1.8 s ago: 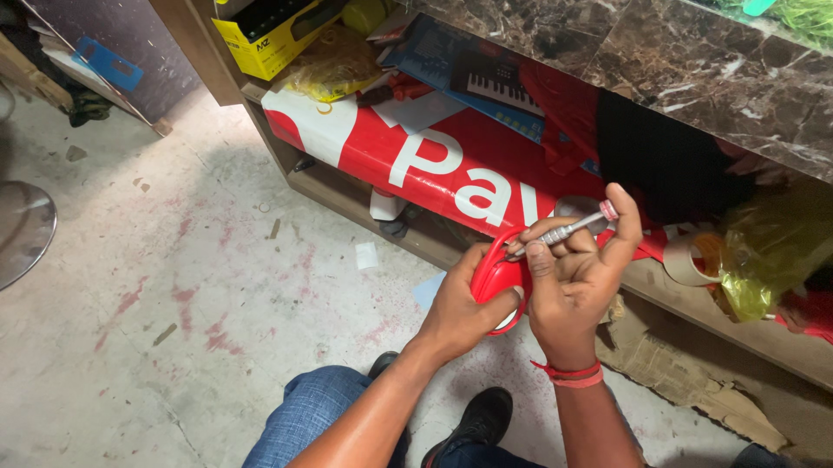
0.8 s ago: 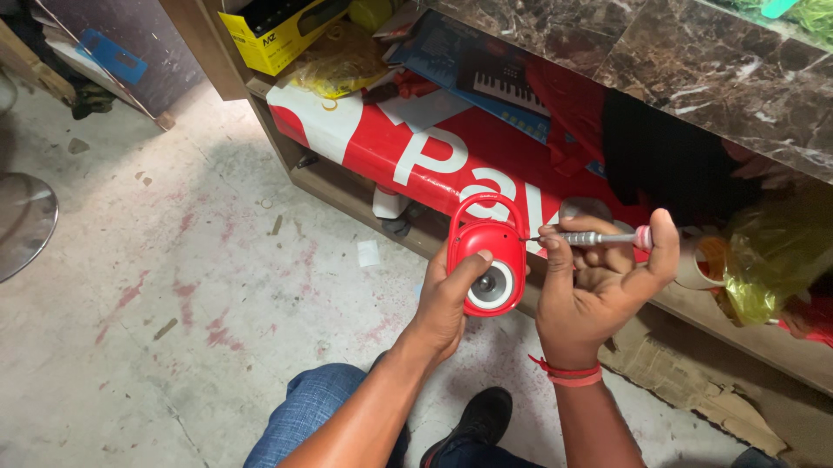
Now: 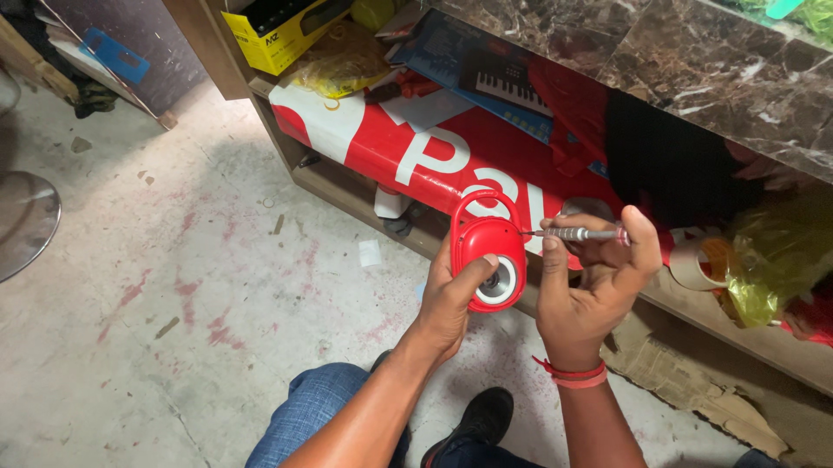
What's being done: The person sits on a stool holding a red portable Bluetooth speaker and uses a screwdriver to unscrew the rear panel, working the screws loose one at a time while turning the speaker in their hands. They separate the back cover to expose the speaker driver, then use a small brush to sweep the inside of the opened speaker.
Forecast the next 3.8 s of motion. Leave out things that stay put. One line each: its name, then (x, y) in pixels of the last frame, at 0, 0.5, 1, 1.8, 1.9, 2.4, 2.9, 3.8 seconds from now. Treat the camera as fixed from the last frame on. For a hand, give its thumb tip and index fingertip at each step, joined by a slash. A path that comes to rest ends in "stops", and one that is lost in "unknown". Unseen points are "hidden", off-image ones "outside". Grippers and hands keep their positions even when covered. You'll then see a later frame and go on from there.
red portable Bluetooth speaker: (489, 255) (489, 256) (489, 257) (481, 257) (480, 256) (455, 241) (448, 239) (447, 239)
silver screwdriver with pink cap: (581, 234) (582, 234) (583, 233) (576, 224) (575, 225) (566, 244) (551, 249) (512, 255)
left hand: (494, 257)/(495, 222) (493, 258)/(496, 225) (494, 257)/(495, 223) (474, 238)/(496, 227) (469, 234)/(499, 229) (428, 222)/(474, 216) (418, 221)/(463, 211) (421, 224)/(456, 215)
right hand: (551, 239)/(623, 219) (557, 239)/(627, 214) (560, 240)/(625, 217) (542, 237)/(627, 202) (545, 236)/(629, 203) (534, 253)/(619, 211) (521, 257)/(595, 215) (502, 258)/(537, 229)

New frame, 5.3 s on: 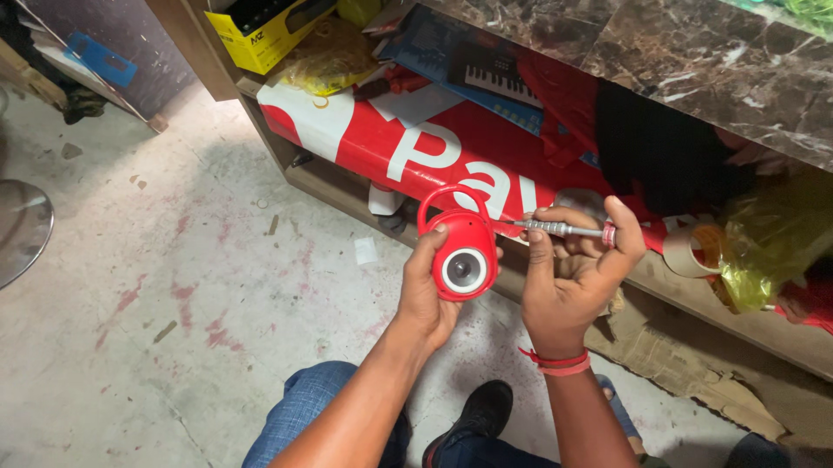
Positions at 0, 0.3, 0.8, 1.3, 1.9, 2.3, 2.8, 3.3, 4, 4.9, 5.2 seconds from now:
red portable Bluetooth speaker: (459, 248) (459, 249) (463, 250) (465, 249) (476, 250) (483, 255) (482, 260) (489, 265) stops
silver screwdriver with pink cap: (561, 229) (555, 231) (544, 234) (541, 227) (559, 229) (535, 234) (521, 238) (536, 228) (527, 228) (540, 228) (539, 233)
left hand: (437, 225)/(472, 224) (440, 226)/(475, 225) (444, 227)/(478, 225) (452, 231)/(476, 223) (473, 252)/(482, 220) (483, 253)/(489, 224) (484, 254)/(495, 229) (494, 265)/(502, 236) (494, 265)/(498, 235) (504, 271)/(503, 234) (501, 269)/(500, 232)
right hand: (534, 231)/(605, 206) (530, 234)/(594, 209) (521, 236)/(575, 209) (534, 233)/(588, 201) (538, 234)/(607, 207) (518, 240)/(580, 203) (502, 247)/(556, 210) (519, 240)/(586, 206) (518, 240)/(576, 211) (515, 238)/(581, 205) (521, 246)/(580, 207)

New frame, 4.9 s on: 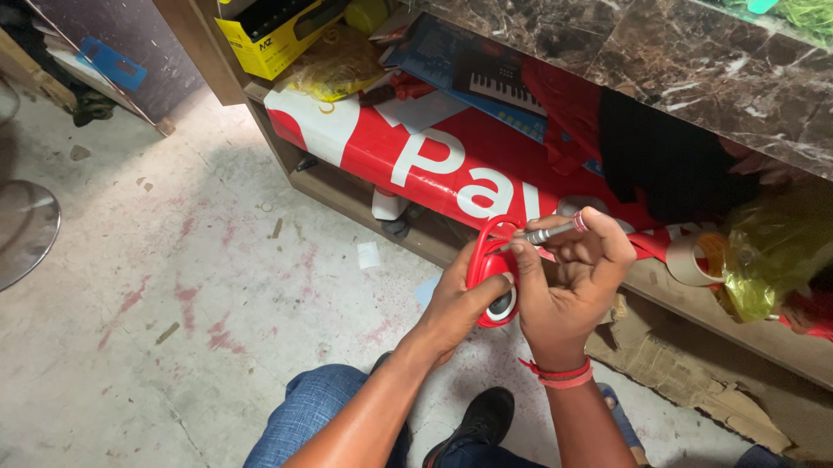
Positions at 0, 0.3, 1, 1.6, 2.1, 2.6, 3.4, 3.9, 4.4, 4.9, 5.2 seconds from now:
red portable Bluetooth speaker: (493, 273) (492, 271) (493, 272) (488, 269) (488, 269) (488, 267) (471, 256) stops
silver screwdriver with pink cap: (543, 234) (543, 239) (547, 241) (537, 240) (540, 236) (535, 233) (594, 229) (574, 237) (560, 244) (557, 239) (571, 236)
left hand: (506, 277)/(506, 240) (503, 275)/(503, 238) (509, 278)/(506, 239) (503, 273)/(504, 242) (503, 273)/(504, 241) (501, 270)/(502, 238) (469, 240)/(491, 238) stops
right hand: (518, 244)/(584, 212) (524, 252)/(583, 214) (532, 246)/(582, 208) (512, 250)/(574, 207) (508, 251)/(575, 203) (505, 247)/(573, 198) (553, 227)/(653, 207) (539, 235)/(635, 213) (526, 242)/(607, 216) (540, 242)/(597, 216) (555, 238)/(624, 218)

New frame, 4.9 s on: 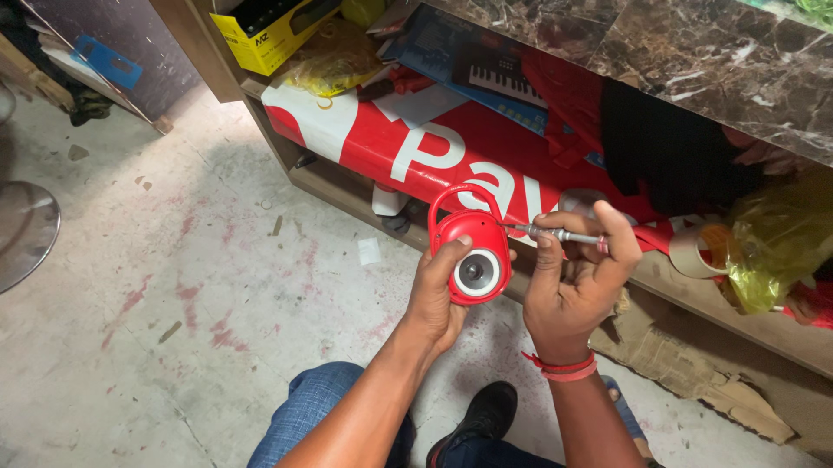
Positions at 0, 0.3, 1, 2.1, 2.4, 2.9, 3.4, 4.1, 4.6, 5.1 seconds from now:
silver screwdriver with pink cap: (560, 234) (574, 231) (573, 226) (571, 227) (576, 225) (579, 224) (578, 221) (580, 219) (579, 226) (575, 225)
left hand: (464, 236)/(491, 232) (468, 239)/(491, 229) (475, 241)/(494, 229) (483, 248)/(502, 238) (481, 249)/(503, 238) (481, 249)/(503, 238) (478, 245)/(500, 237) stops
right hand: (543, 236)/(601, 210) (558, 232)/(628, 212) (554, 232)/(630, 202) (545, 230)/(616, 202) (542, 232)/(622, 202) (544, 231)/(631, 196) (541, 227)/(629, 195) (549, 225)/(634, 194) (545, 231)/(632, 207) (545, 233)/(628, 205)

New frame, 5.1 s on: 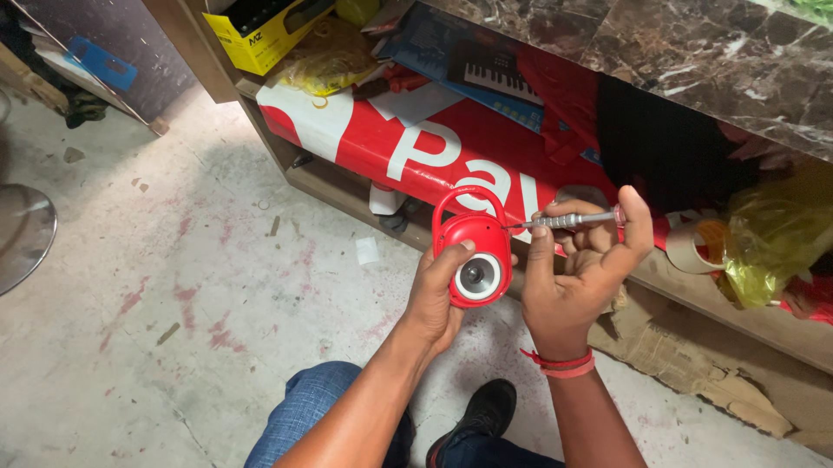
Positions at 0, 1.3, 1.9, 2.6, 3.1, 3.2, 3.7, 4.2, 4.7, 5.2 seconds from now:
red portable Bluetooth speaker: (472, 252) (442, 240) (435, 240) (435, 238) (434, 239) (433, 238) (437, 239) (440, 240) (439, 238) (454, 239)
silver screwdriver with pink cap: (570, 221) (539, 235) (500, 236) (502, 232) (515, 234) (513, 232) (512, 237) (512, 237) (507, 241) (536, 231)
left hand: (470, 240)/(494, 231) (423, 222)/(459, 214) (419, 225)/(447, 216) (420, 224)/(450, 218) (418, 224)/(451, 216) (417, 223)/(448, 213) (421, 227)/(449, 216) (423, 228)/(447, 216) (424, 228)/(448, 215) (428, 220)/(472, 211)
right hand: (540, 229)/(622, 200) (508, 243)/(568, 192) (484, 248)/(509, 195) (493, 250)/(511, 196) (506, 240)/(523, 192) (506, 240)/(523, 189) (495, 244)/(518, 195) (493, 243)/(517, 195) (489, 246)/(514, 199) (511, 237)/(559, 182)

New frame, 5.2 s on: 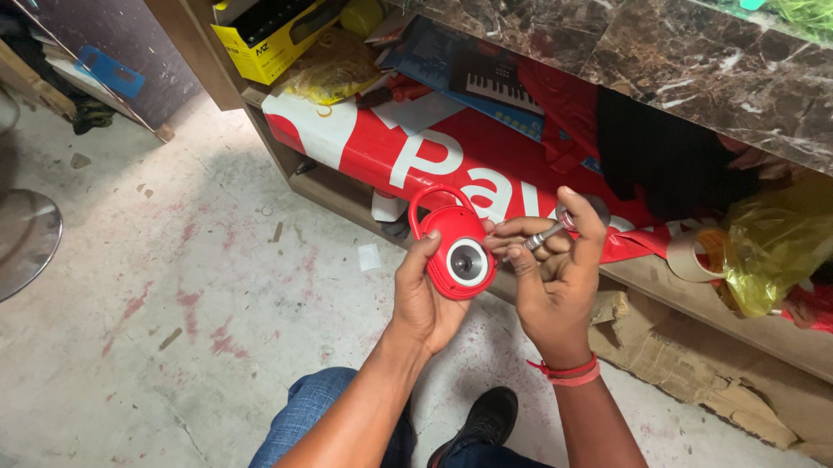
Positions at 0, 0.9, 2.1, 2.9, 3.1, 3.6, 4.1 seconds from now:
red portable Bluetooth speaker: (456, 247) (445, 246) (526, 288) (516, 283) (513, 284) (507, 283) (490, 281)
silver screwdriver with pink cap: (538, 239) (530, 231) (367, 198) (355, 231) (380, 235) (391, 232) (401, 234)
left hand: (431, 228)/(474, 219) (441, 235)/(474, 226) (508, 268)/(529, 268) (508, 262)/(525, 262) (506, 262)/(526, 262) (500, 264)/(519, 264) (495, 264)/(511, 264)
right hand: (512, 245)/(559, 192) (503, 243)/(565, 180) (397, 222)/(345, 220) (368, 215)/(337, 226) (396, 195)/(368, 253) (420, 191)/(388, 261) (349, 230)/(399, 265)

